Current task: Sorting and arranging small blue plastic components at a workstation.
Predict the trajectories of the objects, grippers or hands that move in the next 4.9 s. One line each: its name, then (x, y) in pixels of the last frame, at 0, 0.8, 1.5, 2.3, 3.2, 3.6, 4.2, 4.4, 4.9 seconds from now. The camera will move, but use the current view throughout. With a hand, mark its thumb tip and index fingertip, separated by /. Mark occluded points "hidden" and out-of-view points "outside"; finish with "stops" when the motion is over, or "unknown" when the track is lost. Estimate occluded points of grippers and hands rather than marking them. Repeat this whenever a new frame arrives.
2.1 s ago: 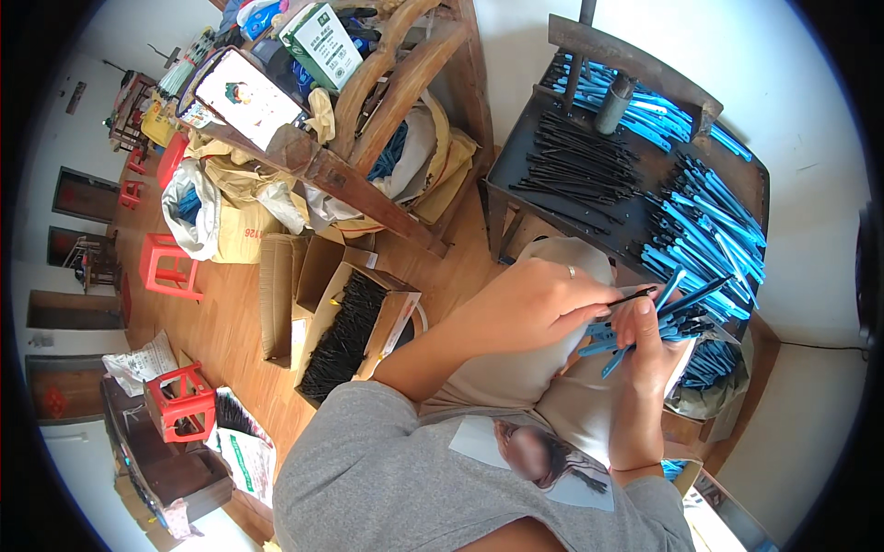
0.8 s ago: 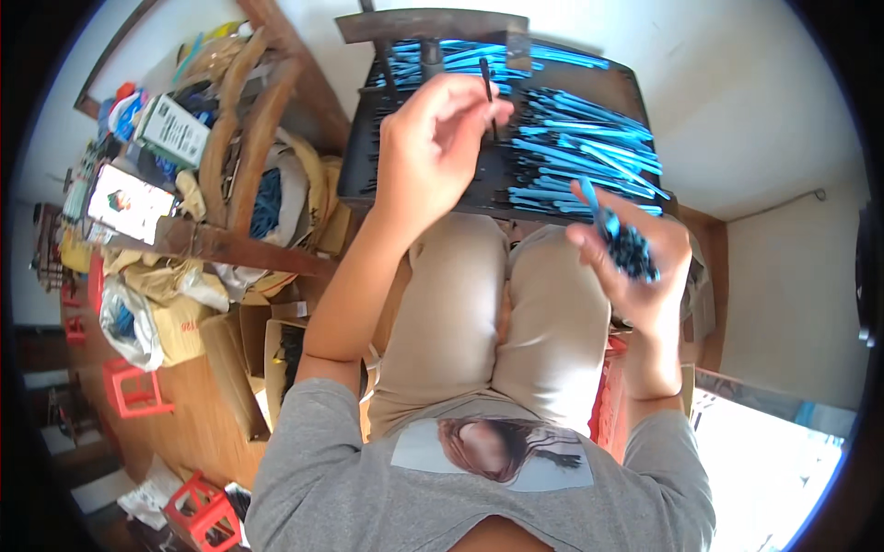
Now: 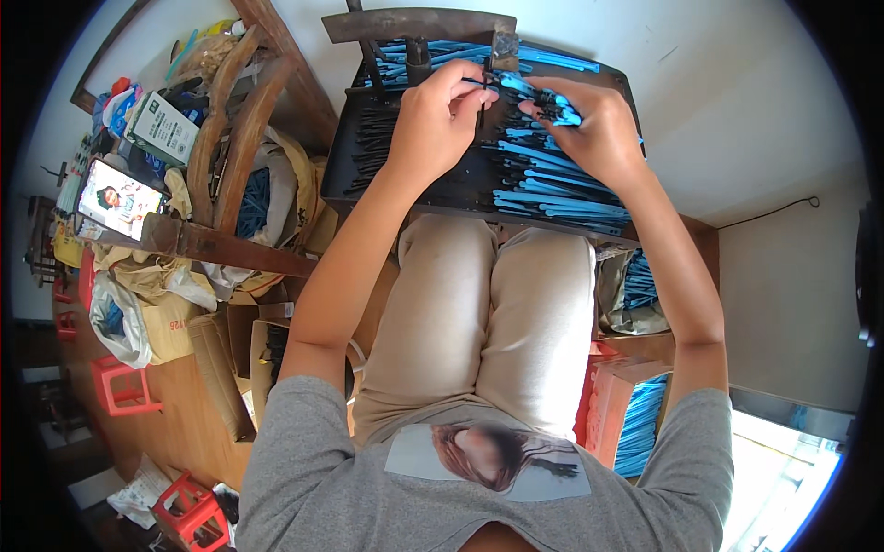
bundle of blue and black plastic strips: (548, 103) (535, 97) (529, 104) (606, 139) (602, 72) (605, 73) (641, 176) (634, 217) (624, 218)
thin black plastic stick: hidden hidden hidden hidden hidden hidden hidden (500, 195) (448, 189)
left hand: (481, 93)/(481, 82) (485, 91)/(491, 84) (480, 95)/(486, 86) (452, 167)/(466, 147) (400, 183)/(420, 170) (404, 151)/(415, 141) (503, 185)/(487, 131) (510, 209)/(504, 181) (492, 198)/(489, 211)
right hand: (543, 118)/(535, 84) (547, 115)/(523, 73) (538, 121)/(519, 81) (587, 124)/(586, 105) (596, 75)/(591, 61) (601, 81)/(599, 67) (649, 192)/(641, 164) (635, 230)/(624, 206) (664, 218)/(638, 139)

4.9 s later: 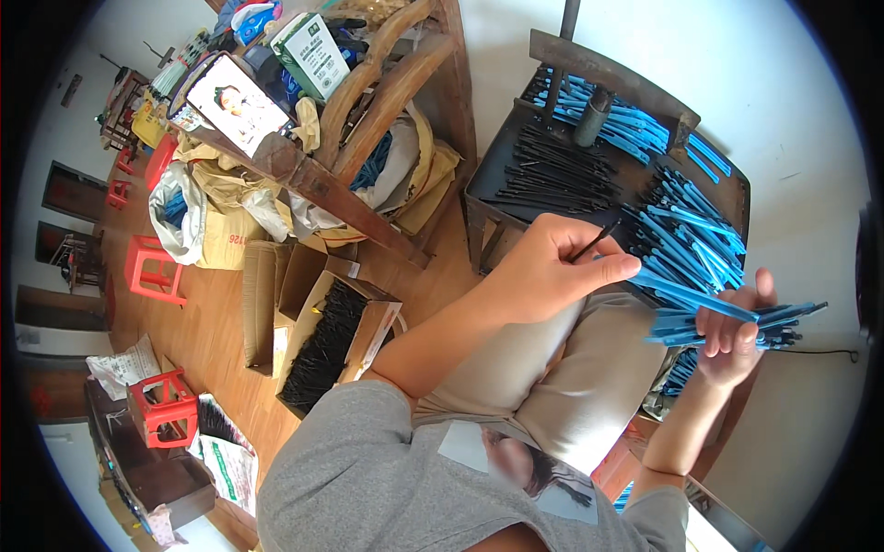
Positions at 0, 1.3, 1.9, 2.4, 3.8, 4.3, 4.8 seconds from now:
bundle of blue and black plastic strips: (718, 327) (722, 295) (698, 208) (702, 205) (703, 196) stops
thin black plastic stick: (594, 243) (632, 157) (650, 158) (660, 162) stops
left hand: (630, 268)/(619, 276) (634, 157)/(644, 156) (645, 167)/(650, 160) stops
right hand: (747, 340)/(753, 265) (677, 277)/(693, 253) (676, 206)/(688, 187) (680, 197)/(692, 179) stops

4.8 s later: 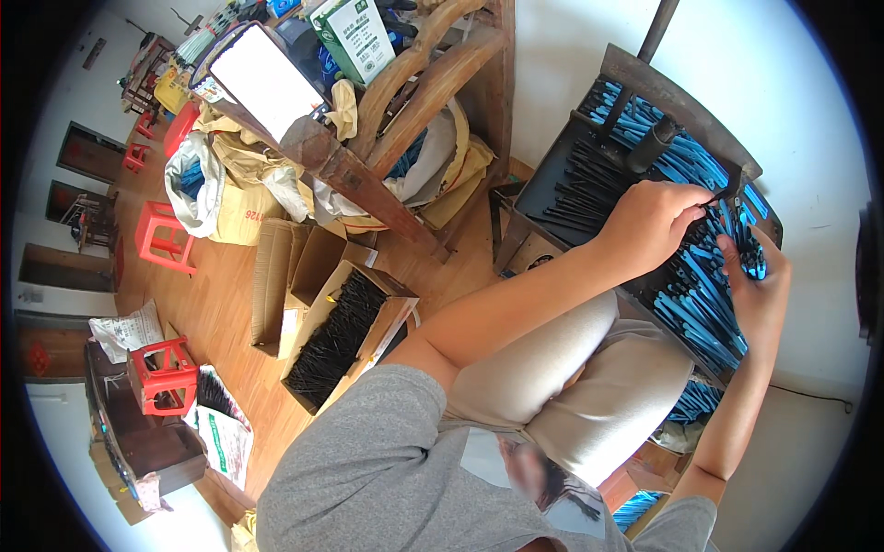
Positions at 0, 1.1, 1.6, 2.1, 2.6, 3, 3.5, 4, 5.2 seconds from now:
bundle of blue and black plastic strips: (746, 244) (746, 244) (745, 244) (746, 245) (747, 245) (747, 244) (746, 242) (745, 242) (769, 309)
thin black plastic stick: (710, 203) (711, 201) (710, 202) (712, 201) (713, 202) (711, 202) (711, 200) (710, 201) (753, 240)
left hand: (698, 210)/(705, 198) (701, 212)/(708, 203) (702, 212)/(707, 204) (701, 213)/(707, 200) (701, 214)/(707, 200) (702, 212)/(707, 202) (703, 212)/(708, 204) (700, 213)/(706, 199) (707, 291)/(745, 243)

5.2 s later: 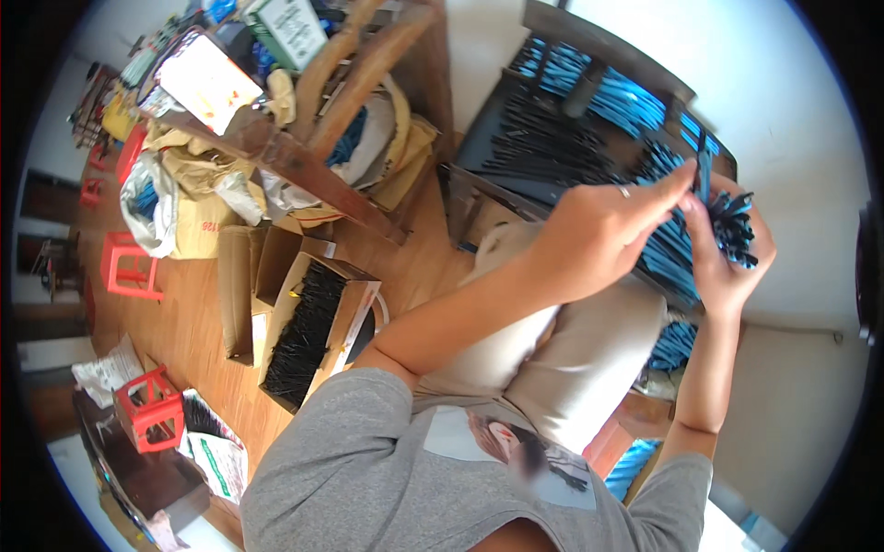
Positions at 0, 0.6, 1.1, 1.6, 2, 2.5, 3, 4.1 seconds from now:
bundle of blue and black plastic strips: (729, 225) (807, 333) (804, 255) (694, 131) (708, 141) (757, 304) (693, 345) (725, 374)
thin black plastic stick: hidden hidden hidden hidden hidden (604, 210) (604, 276) (668, 288)
left hand: (660, 215)/(687, 158) (564, 180)/(580, 170) (543, 188)/(551, 171) (526, 184)/(535, 177) (544, 163)/(560, 155) (608, 217)/(599, 217) (620, 292)/(607, 299) (651, 301)/(643, 319)
right hand: (687, 195)/(699, 176) (830, 317)/(829, 324) (784, 228)/(788, 222) (699, 146)/(704, 138) (716, 159)/(723, 153) (746, 288)/(751, 275) (688, 343)/(698, 327) (740, 360)/(735, 329)

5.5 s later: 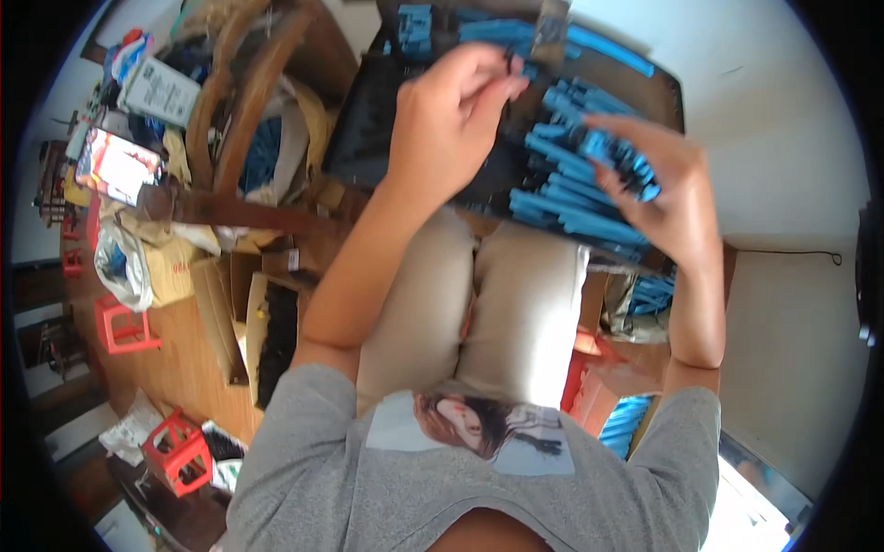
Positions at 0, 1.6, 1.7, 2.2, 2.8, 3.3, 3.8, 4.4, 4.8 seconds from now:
bundle of blue and black plastic strips: (622, 161) (620, 118) (623, 116) (617, 107) stops
thin black plastic stick: (508, 72) (548, 77) (550, 71) (547, 67) (543, 68) (542, 69) (546, 66) (544, 69) (542, 71)
left hand: (512, 84)/(507, 74) (541, 87)/(536, 74) stops
right hand: (611, 164)/(602, 127) (589, 111)/(595, 89) (591, 111)/(597, 91) (593, 107)/(595, 91) (596, 105)/(596, 89) (598, 104)/(597, 87) (603, 102)/(604, 82) stops

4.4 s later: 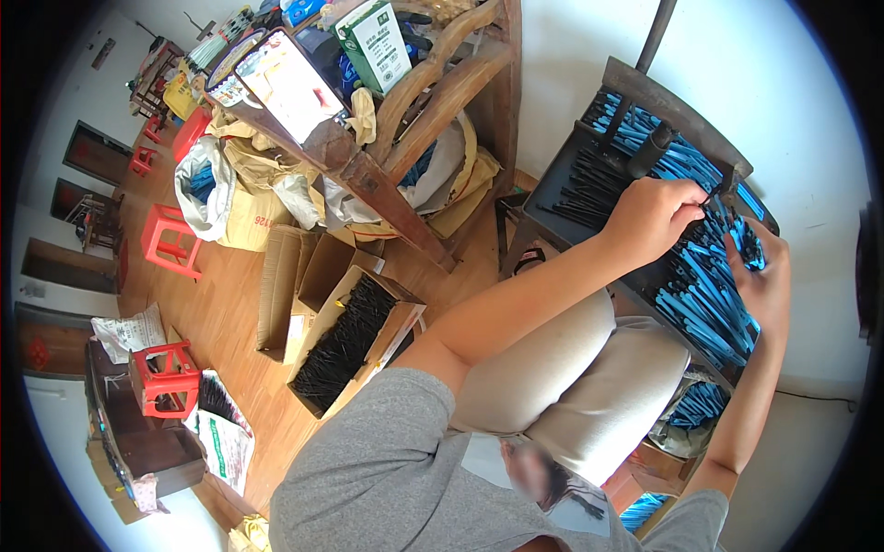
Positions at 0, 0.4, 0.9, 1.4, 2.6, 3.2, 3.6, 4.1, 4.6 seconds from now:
bundle of blue and black plastic strips: (743, 240) (743, 241) (745, 241) (746, 241) (746, 243) (745, 241) (741, 243) (739, 255) (775, 282)
thin black plastic stick: (707, 199) (705, 201) (707, 201) (709, 200) (709, 202) (709, 200) (709, 200) (709, 205) (756, 234)
left hand: (699, 212)/(696, 201) (699, 214)/(697, 201) (702, 215)/(699, 202) (701, 215)/(699, 201) (701, 216)/(700, 204) (702, 216)/(700, 203) (700, 215)/(698, 205) (700, 222)/(699, 210) (723, 274)/(746, 232)
right hand: (735, 239)/(739, 223) (735, 238)/(741, 220) (734, 238)/(740, 219) (735, 239)/(741, 220) (738, 244)/(742, 218) (733, 244)/(742, 220) (733, 248)/(740, 221) (723, 249)/(727, 222) (746, 248)/(753, 243)

